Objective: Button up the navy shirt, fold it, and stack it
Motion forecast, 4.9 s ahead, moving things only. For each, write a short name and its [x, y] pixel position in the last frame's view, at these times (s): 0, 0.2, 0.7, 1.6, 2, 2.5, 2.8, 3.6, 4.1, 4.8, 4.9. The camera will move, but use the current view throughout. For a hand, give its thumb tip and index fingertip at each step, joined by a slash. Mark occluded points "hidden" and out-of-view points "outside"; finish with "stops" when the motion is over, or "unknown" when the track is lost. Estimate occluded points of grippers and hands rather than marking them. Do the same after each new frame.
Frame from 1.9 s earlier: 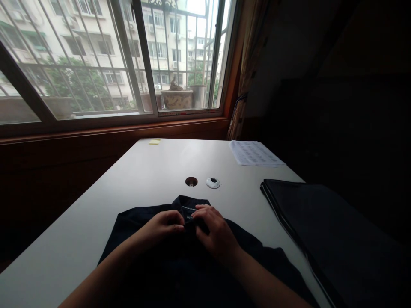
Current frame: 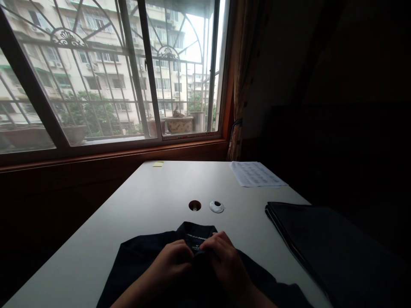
navy collared shirt: [195, 282] [195, 280] [195, 279] [195, 279] [194, 279] [194, 278] [193, 279] [194, 291] [193, 291] [193, 287] [194, 286]
left hand: [191, 267]/[190, 265] [192, 264]/[189, 263] [193, 255]/[189, 257] [192, 261]/[189, 259] [192, 255]/[190, 257] [192, 257]/[191, 255] [191, 255]/[191, 254] [191, 263]/[191, 255] [192, 260]/[188, 256] [192, 253]/[185, 252] [192, 254]/[186, 252]
right hand: [209, 250]/[202, 253] [210, 250]/[203, 253] [210, 250]/[202, 250] [210, 250]/[203, 251] [211, 249]/[204, 243] [206, 258]/[200, 256] [201, 268]/[197, 256] [206, 261]/[196, 259] stops

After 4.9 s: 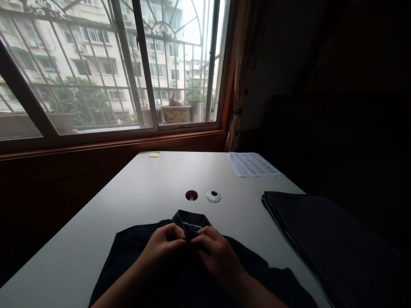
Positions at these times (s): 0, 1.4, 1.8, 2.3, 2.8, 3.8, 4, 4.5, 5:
navy collared shirt: [189, 272] [188, 267] [188, 267] [189, 277] [190, 287] [189, 287] [190, 287] [189, 288] [190, 291]
left hand: [188, 242]/[182, 240] [187, 248]/[182, 242] [188, 241]/[182, 239] [187, 239]/[183, 234] [188, 239]/[187, 236] [189, 250]/[184, 248] [188, 250]/[184, 247] [183, 244]/[184, 240] [185, 240]/[187, 241]
right hand: [201, 248]/[191, 245] [202, 250]/[192, 248] [202, 249]/[192, 245] [200, 245]/[191, 231] [203, 235]/[195, 228] [201, 247]/[189, 239] [201, 247]/[190, 240] [198, 245]/[190, 242] [203, 236]/[197, 235]

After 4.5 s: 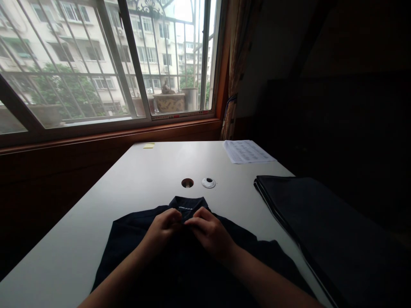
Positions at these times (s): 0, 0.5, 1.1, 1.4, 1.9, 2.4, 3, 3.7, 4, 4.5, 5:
left hand: [180, 226]/[180, 223] [182, 223]/[183, 223] [182, 225]/[182, 225] [180, 223]/[182, 223] [184, 228]/[183, 228] [181, 223]/[181, 222] [181, 219]/[184, 216] [178, 218]/[184, 220] [179, 221]/[183, 223] [181, 222]/[181, 223] [174, 212]/[173, 216]
right hand: [194, 226]/[186, 223] [198, 218]/[192, 218] [196, 222]/[190, 220] [196, 221]/[189, 221] [199, 218]/[192, 217] [196, 221]/[190, 221] [193, 229]/[191, 223] [197, 227]/[193, 225] [195, 226]/[190, 219] [195, 224]/[187, 226] [203, 218]/[195, 223]

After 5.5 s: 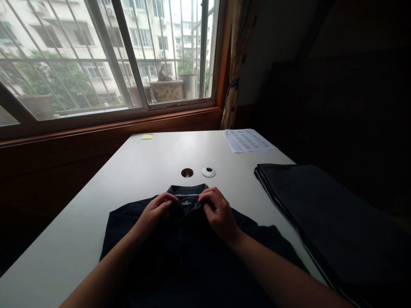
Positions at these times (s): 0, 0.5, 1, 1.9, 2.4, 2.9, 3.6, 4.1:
left hand: [174, 201]/[177, 202] [179, 207]/[180, 209] [178, 204]/[177, 206] [184, 226]/[186, 219] [181, 222]/[185, 202] [183, 218]/[183, 202] [183, 219]/[183, 208] [183, 220]/[182, 206]
right hand: [207, 203]/[201, 204] [208, 203]/[202, 205] [207, 203]/[202, 206] [201, 204]/[198, 191] [193, 219]/[194, 218] [187, 227]/[186, 224] stops

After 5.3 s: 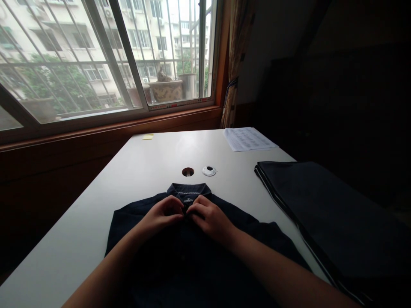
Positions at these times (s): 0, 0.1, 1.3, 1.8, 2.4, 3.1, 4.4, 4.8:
left hand: [183, 217]/[183, 209] [182, 214]/[182, 206] [180, 219]/[179, 221] [171, 211]/[170, 213] [173, 212]/[176, 210] [176, 217]/[180, 215] [170, 200]/[171, 199] [172, 203]/[175, 200]
right hand: [193, 216]/[186, 214] [194, 215]/[188, 214] [196, 210]/[190, 211] [204, 202]/[198, 203] [202, 206]/[199, 204] [202, 207]/[198, 206] [188, 224]/[173, 215] [184, 232]/[178, 222]

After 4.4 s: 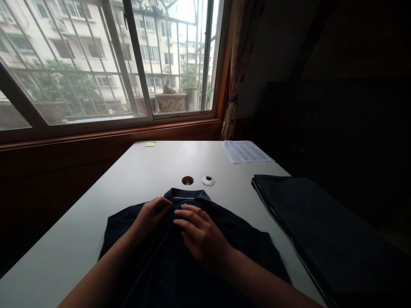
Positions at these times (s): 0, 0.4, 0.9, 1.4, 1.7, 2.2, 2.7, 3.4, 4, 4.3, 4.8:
left hand: [170, 207]/[171, 206] [172, 210]/[175, 207] [177, 222]/[175, 225] [181, 233]/[181, 233] [183, 234]/[181, 232] [180, 236]/[178, 232] [178, 237]/[177, 234] [180, 232]/[179, 232] [181, 235]/[180, 231] stops
right hand: [187, 231]/[174, 221] [182, 240]/[177, 229] [187, 232]/[184, 230] [190, 228]/[186, 227] [189, 231]/[187, 229] [186, 232]/[183, 230] [186, 233]/[183, 231] [186, 234]/[182, 230] stops

